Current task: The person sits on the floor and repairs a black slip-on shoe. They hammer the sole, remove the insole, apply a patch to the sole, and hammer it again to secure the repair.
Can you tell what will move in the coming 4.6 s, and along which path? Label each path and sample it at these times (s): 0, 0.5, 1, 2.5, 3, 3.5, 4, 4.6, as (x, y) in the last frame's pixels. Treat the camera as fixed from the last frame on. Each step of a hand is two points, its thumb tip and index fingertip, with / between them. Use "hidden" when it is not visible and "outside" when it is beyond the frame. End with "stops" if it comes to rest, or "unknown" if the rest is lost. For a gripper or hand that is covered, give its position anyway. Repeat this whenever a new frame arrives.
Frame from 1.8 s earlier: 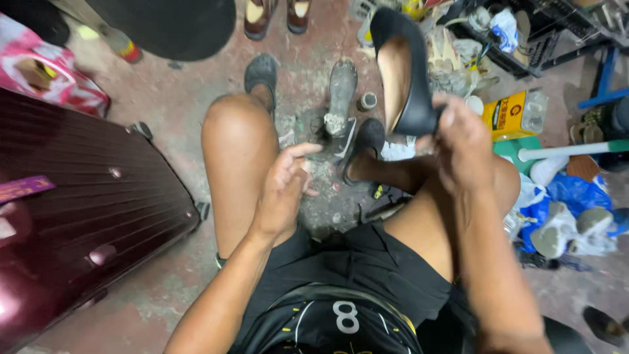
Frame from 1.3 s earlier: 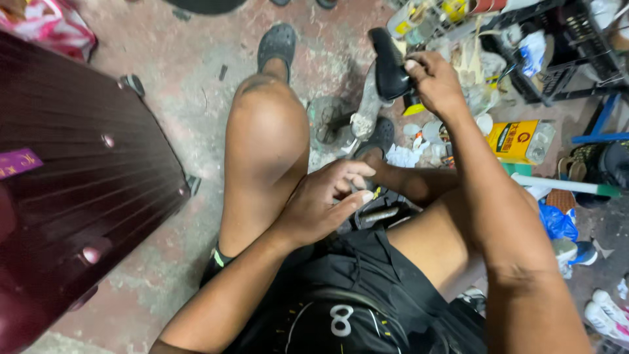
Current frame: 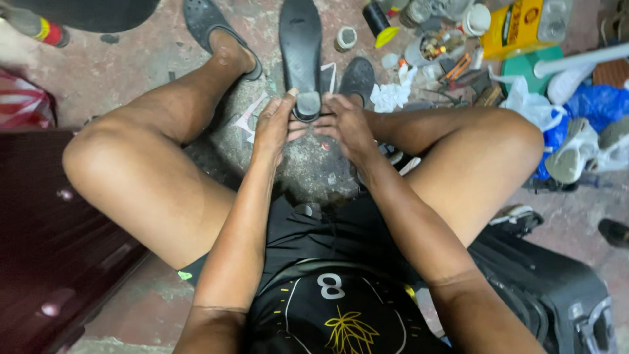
black slip-on shoe: (301, 54) (299, 56) (295, 57) (293, 42) (294, 41) (293, 37) (284, 35) (295, 33)
wooden-handled hammer: hidden hidden hidden hidden hidden (575, 31) (316, 53) (315, 67)
left hand: (291, 92)/(299, 102) (285, 98)/(291, 98) (282, 97)/(290, 96) (297, 91)/(279, 71) (302, 94)/(282, 72) (302, 88)/(286, 64) (301, 86)/(285, 59) (306, 88)/(281, 63)
right hand: (328, 95)/(320, 97) (322, 98)/(315, 98) (348, 86)/(343, 82) (376, 174)/(378, 164) (413, 168)/(418, 160) (521, 52)/(575, 14) (335, 73)/(331, 62) (341, 81)/(343, 69)

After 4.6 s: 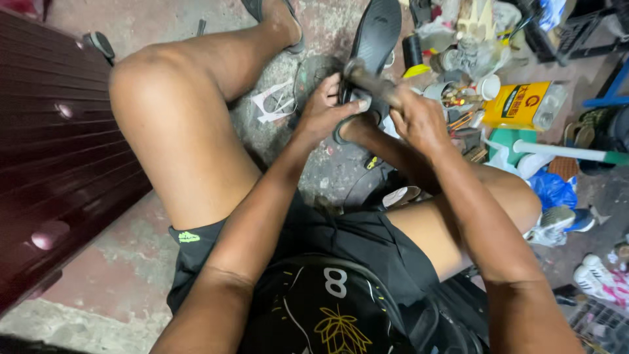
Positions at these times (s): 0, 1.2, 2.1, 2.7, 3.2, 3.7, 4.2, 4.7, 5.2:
black slip-on shoe: (371, 49) (370, 49) (373, 51) (371, 54) (375, 54) (371, 54) (363, 61) (363, 51) (366, 50)
wooden-handled hammer: (375, 86) (395, 99) (384, 90) (385, 58) (383, 85) (390, 97) (444, 90) (383, 79) (453, 65)
left hand: (365, 101)/(342, 68) (356, 107)/(347, 74) (361, 106)/(353, 72) (361, 107)/(352, 75) (362, 107)/(357, 75) (358, 102)/(345, 77) (352, 106)/(342, 81) (353, 104)/(345, 78) (366, 84)/(338, 38)
right hand: (393, 107)/(401, 97) (389, 129)/(390, 111) (384, 117)/(394, 110) (393, 84)/(399, 86) (395, 101)/(395, 104) (405, 115)/(388, 127) (426, 108)/(405, 115) (387, 103)/(378, 114) (452, 94)/(431, 97)

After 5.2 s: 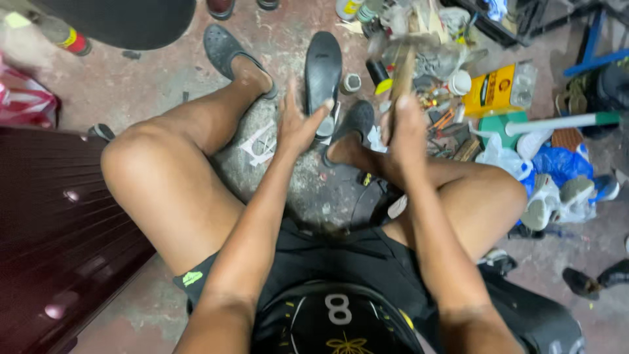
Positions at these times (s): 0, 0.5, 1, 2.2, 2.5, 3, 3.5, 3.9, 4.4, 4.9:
black slip-on shoe: (322, 81) (320, 93) (322, 115) (328, 131) (329, 126) (322, 126) (328, 111) (321, 102) (327, 100) (326, 85)
wooden-handled hammer: (403, 74) (395, 62) (435, 71) (347, 87) (344, 89) (339, 106) (336, 120) (360, 99) (347, 119) (342, 117)
left hand: (331, 110)/(295, 77) (331, 120)/(294, 77) (330, 151)/(294, 109) (335, 161)/(301, 121) (337, 156)/(303, 114) (332, 151)/(299, 114) (331, 142)/(301, 114) (330, 133)/(298, 106) (335, 143)/(302, 109) (332, 141)/(310, 107)
right hand: (409, 100)/(393, 108) (395, 90)/(379, 103) (418, 99)/(400, 106) (363, 101)/(374, 104) (356, 112)/(368, 108) (351, 124)/(360, 118) (349, 143)/(359, 138) (367, 133)/(368, 132) (358, 136)/(366, 137) (351, 135)/(363, 133)

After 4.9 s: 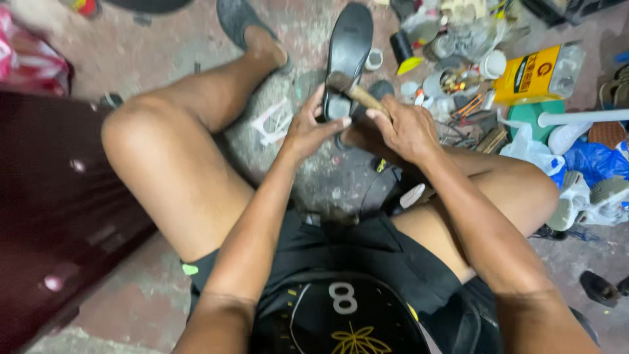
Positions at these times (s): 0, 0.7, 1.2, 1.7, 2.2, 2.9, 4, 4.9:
black slip-on shoe: (347, 59) (349, 63) (346, 71) (346, 71) (346, 62) (344, 90) (350, 96) (353, 86)
wooden-handled hammer: (363, 96) (360, 101) (374, 105) (368, 111) (380, 45) (441, 5) (387, 34) (362, 92)
left hand: (349, 123)/(328, 83) (346, 127)/(334, 93) (344, 128)/(325, 88) (343, 122)/(334, 81) (343, 115)/(328, 81) (340, 149)/(329, 109) (345, 154)/(334, 111) (344, 144)/(332, 107)
right hand: (371, 117)/(384, 115) (371, 118)/(385, 117) (382, 122)/(384, 121) (379, 125)/(383, 123) (385, 79)/(385, 91) (440, 26)/(417, 53) (394, 65)/(394, 77) (373, 120)/(384, 118)

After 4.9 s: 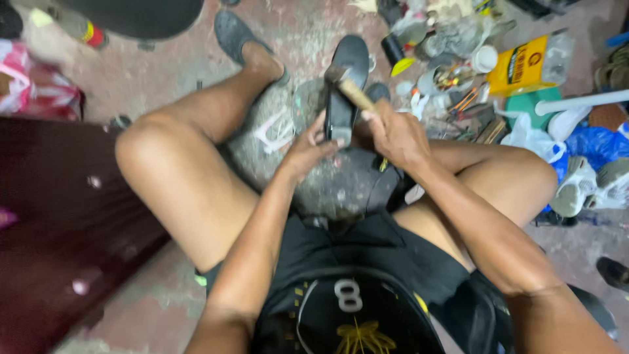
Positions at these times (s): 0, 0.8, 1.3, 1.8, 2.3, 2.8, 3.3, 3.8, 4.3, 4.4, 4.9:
black slip-on shoe: (345, 88) (342, 78) (338, 75) (336, 77) (333, 69) (335, 76) (336, 89) (337, 65) (355, 42) (350, 43) outside
wooden-handled hammer: (354, 93) (359, 111) (362, 115) (359, 114) (384, 64) (384, 41) (399, 17) outside hidden hidden hidden
left hand: (341, 145)/(327, 111) (336, 126)/(323, 98) (331, 116)/(326, 95) (328, 115)/(318, 93) (326, 114)/(320, 92) (326, 122)/(323, 100) (327, 138)/(320, 111) (329, 97)/(309, 77) (344, 50)/(326, 27) (336, 50)/(320, 25) (315, 1)/outside
right hand: (366, 119)/(377, 117) (368, 124)/(376, 126) (372, 131)/(367, 147) (368, 131)/(364, 141) (379, 97)/(374, 109) (404, 53)/(391, 80) (403, 25)/(389, 61) (611, 137)/(552, 147) (400, 220)/(394, 216) stops

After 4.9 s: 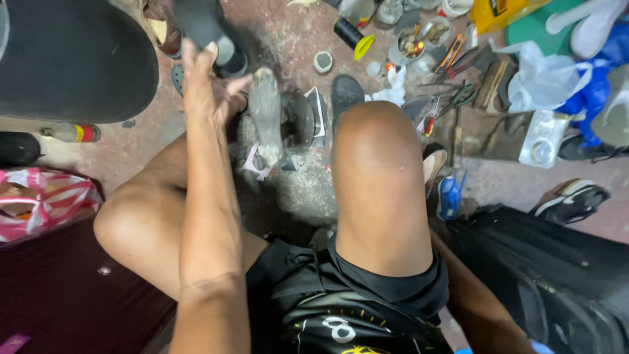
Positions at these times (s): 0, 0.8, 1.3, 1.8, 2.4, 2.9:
black slip-on shoe: (208, 29) (118, 20) (143, 54) (181, 83) (188, 99) (176, 117)
left hand: (207, 49)/(191, 33) (189, 140)/(119, 17) (186, 147)/(162, 76) (139, 101)/(144, 76) (158, 102)/(205, 85) (159, 144)/(195, 102)
right hand: (401, 213)/(398, 212) (243, 169)/(250, 48) (253, 161)/(247, 86) (266, 156)/(263, 90) (193, 102)/(175, 32) (211, 154)/(184, 92)

